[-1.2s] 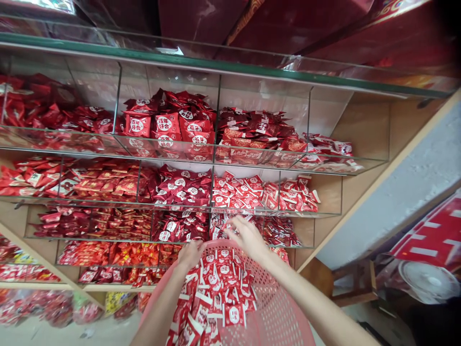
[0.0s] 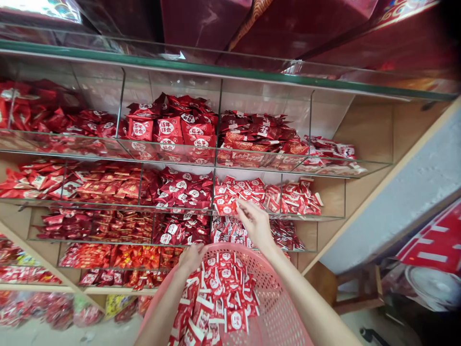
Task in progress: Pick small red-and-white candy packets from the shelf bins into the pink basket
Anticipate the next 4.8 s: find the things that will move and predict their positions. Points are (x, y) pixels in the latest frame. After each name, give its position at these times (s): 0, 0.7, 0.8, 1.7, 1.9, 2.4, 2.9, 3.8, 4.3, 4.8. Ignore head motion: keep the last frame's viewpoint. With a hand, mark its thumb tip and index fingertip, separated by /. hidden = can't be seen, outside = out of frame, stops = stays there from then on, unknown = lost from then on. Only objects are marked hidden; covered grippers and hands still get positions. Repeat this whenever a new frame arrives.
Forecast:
small red-and-white candy packet: (228, 208) (229, 241) (229, 242) (210, 258) (209, 259) hidden hidden hidden hidden hidden
right hand: (240, 211)/(234, 205) (240, 247)/(236, 247) (241, 247)/(236, 248) (222, 255)/(216, 259) (223, 253)/(214, 254) (257, 195)/(246, 185) (249, 197)/(240, 192) (255, 277)/(255, 283) (259, 291)/(257, 298) unknown

